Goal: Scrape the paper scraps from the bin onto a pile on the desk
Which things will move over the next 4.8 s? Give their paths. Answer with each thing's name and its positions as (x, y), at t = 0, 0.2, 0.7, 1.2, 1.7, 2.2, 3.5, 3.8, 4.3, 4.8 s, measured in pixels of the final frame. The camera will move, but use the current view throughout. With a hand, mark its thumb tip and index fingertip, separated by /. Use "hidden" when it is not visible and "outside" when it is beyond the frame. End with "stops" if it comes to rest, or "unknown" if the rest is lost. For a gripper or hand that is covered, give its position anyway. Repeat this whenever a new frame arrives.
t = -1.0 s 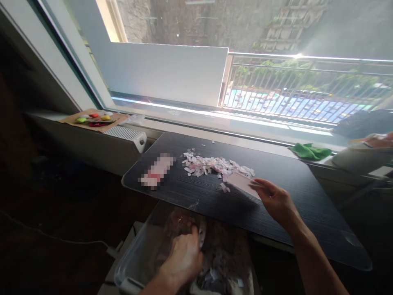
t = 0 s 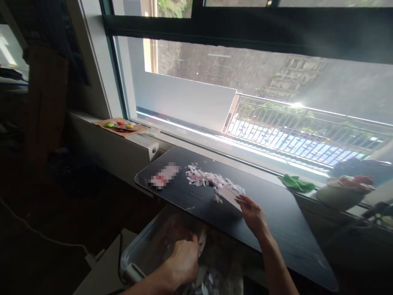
clear plastic bin: (161, 248) (162, 248) (167, 251) (172, 250) (166, 249) (157, 253) (150, 253) (162, 263) (194, 277) (186, 267)
fabric-lined wicker basket: (221, 269) (221, 274) (220, 273) (225, 269) (218, 278) (211, 279) (203, 274) (213, 283) outside (236, 292)
left hand: (192, 265)/(196, 239) (192, 264)/(195, 238) (197, 265)/(198, 237) (204, 269)/(205, 239) (196, 268)/(199, 238) (189, 268)/(193, 236) (182, 253)/(183, 247) (190, 264)/(188, 260) (220, 283)/(216, 282) (213, 273)/(208, 274)
right hand: (240, 201)/(237, 195) (241, 201)/(237, 195) (240, 201)/(241, 197) (239, 201)/(245, 198) (239, 201)/(242, 196) (237, 199)/(240, 194) (238, 205)/(236, 201) stops

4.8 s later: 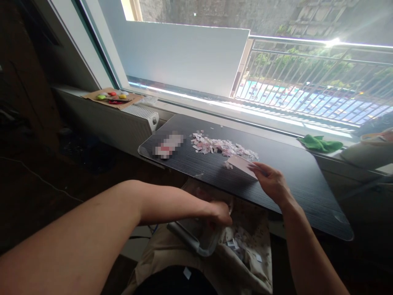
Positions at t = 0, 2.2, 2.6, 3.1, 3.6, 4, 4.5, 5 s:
white plastic scraper: (243, 166) (250, 157) (250, 165) (249, 165) (259, 167) (255, 168) (257, 170) (263, 169)
clear plastic bin: (200, 224) (142, 214) (160, 206) (159, 236) (178, 215) (171, 211) (172, 213) (169, 212)
fabric-lined wicker basket: (247, 241) (249, 234) (233, 235) (228, 245) (231, 235) (224, 232) (226, 226) (225, 232)
left hand: (225, 228)/(220, 228) (193, 195)/(195, 189) (200, 211)/(201, 194) (195, 231)/(196, 218) (210, 221)/(209, 201) (201, 217)/(203, 206) (205, 218)/(207, 212) (203, 214)/(203, 214)
right hand: (252, 168)/(249, 164) (258, 167)/(256, 161) (256, 166)/(255, 160) (255, 165)/(253, 159) (267, 170)/(271, 162) (262, 169)/(266, 163) (262, 170)/(270, 167) (269, 168)/(278, 164)

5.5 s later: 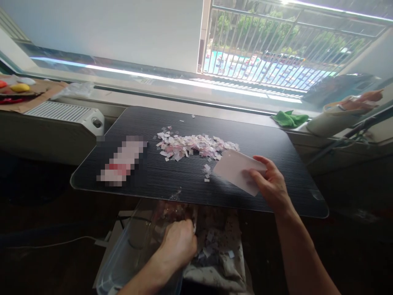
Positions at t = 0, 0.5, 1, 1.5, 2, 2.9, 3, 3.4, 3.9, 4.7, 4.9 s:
white plastic scraper: (239, 171) (232, 182) (228, 186) (227, 193) (237, 170) (224, 172) (228, 170) (223, 171) (229, 177) (220, 182) (213, 187)
clear plastic bin: (146, 248) (140, 254) (133, 255) (132, 252) (142, 253) (139, 250) (140, 248) (142, 252) (149, 251) stops
fabric-lined wicker basket: (216, 247) (212, 248) (207, 242) (205, 240) (212, 250) (211, 250) (211, 248) (214, 249) (220, 250) stops
small clump of paper scraps: (207, 172) (206, 175) (207, 171) (207, 171) (207, 171) (199, 175) (200, 174) (196, 176) (195, 177) (191, 181) (185, 191)
left hand: (190, 235)/(188, 233) (184, 238)/(182, 222) (177, 232)/(176, 225) (176, 232)/(175, 229) (186, 237)/(186, 227) (185, 235)/(185, 225) (185, 235)/(185, 225) (186, 239)/(186, 221) (190, 242)/(190, 219) (190, 240)/(190, 219) (190, 242)/(188, 216)
right hand: (250, 170)/(253, 158) (245, 180)/(244, 167) (240, 183)/(238, 171) (239, 190)/(237, 179) (245, 169)/(248, 159) (238, 169)/(238, 160) (239, 169)/(240, 159) (234, 169)/(235, 159) (237, 177)/(239, 166) (231, 180)/(231, 169) (226, 184)/(225, 172)

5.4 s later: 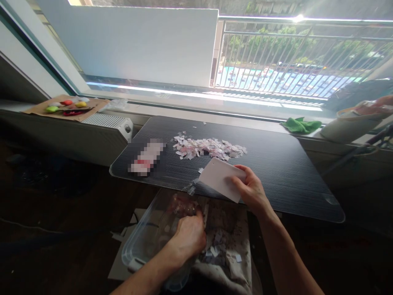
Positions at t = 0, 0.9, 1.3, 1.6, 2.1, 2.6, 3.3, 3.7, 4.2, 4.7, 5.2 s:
white plastic scraper: (222, 179) (209, 185) (227, 170) (221, 168) (223, 168) (219, 168) (222, 173) (226, 169) (227, 183) (234, 177) (222, 172)
small clump of paper scraps: (194, 184) (196, 175) (197, 171) (197, 171) (197, 171) (198, 171) (196, 181) (202, 173) (202, 173) (202, 173) (196, 175)
left hand: (199, 233)/(199, 212) (199, 232)/(199, 212) (199, 231)/(199, 216) (198, 231)/(199, 216) (199, 231)/(199, 219) (198, 232)/(198, 220) (199, 232)/(199, 218) stops
right hand: (231, 178)/(232, 168) (220, 180)/(217, 170) (237, 167)/(238, 158) (231, 166)/(232, 158) (232, 166)/(233, 157) (230, 165)/(230, 156) (232, 169)/(231, 159) (235, 168)/(234, 158) (234, 181)/(235, 172) (244, 173)/(246, 165) (232, 170)/(233, 161)

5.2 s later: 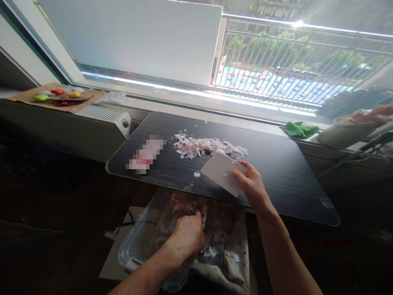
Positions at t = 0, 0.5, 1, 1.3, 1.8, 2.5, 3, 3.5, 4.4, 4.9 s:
white plastic scraper: (224, 173) (218, 172) (217, 175) (223, 177) (233, 182) (238, 183) (238, 181) (243, 185) (233, 183) (243, 185)
small clump of paper scraps: (197, 175) (191, 176) (193, 179) (198, 176) (198, 176) (210, 184) (211, 180) (212, 182) (205, 183) (216, 187)
right hand: (234, 171)/(235, 162) (227, 169)/(228, 161) (227, 171)/(227, 162) (234, 174)/(234, 164) (240, 178)/(239, 167) (248, 180)/(248, 169) (249, 179)/(248, 168) (252, 183)/(251, 172) (245, 179)/(243, 170) (252, 182)/(250, 171)

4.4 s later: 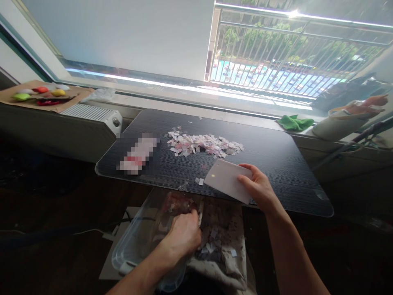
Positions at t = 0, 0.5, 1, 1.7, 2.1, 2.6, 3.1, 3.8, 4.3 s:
white plastic scraper: (228, 179) (238, 181) (243, 180) (240, 182) (243, 183) (244, 183) (244, 189) (221, 166) (229, 185)
clear plastic bin: (155, 235) (153, 236) (147, 238) (147, 238) (148, 238) (148, 238) (146, 238) (173, 233) (173, 232)
fabric-lined wicker basket: (219, 240) (219, 240) (213, 237) (213, 237) (214, 237) (213, 237) (212, 236) (237, 249) (234, 244)
small clump of paper scraps: (200, 181) (211, 185) (219, 188) (213, 188) (217, 192) (220, 191) (220, 196) hidden hidden
left hand: (194, 229)/(194, 219) (192, 229)/(193, 214) (185, 227)/(186, 217) (187, 226)/(188, 218) (186, 226)/(187, 219) (187, 226)/(187, 219) (184, 225)/(187, 219) (207, 236)/(209, 218) (206, 233)/(207, 215)
right hand: (240, 175)/(239, 166) (247, 178)/(245, 167) (256, 181)/(253, 168) (252, 183)/(250, 170) (255, 187)/(249, 173) (256, 185)/(252, 172) (257, 187)/(256, 178) (230, 165)/(228, 155) (242, 185)/(241, 174)

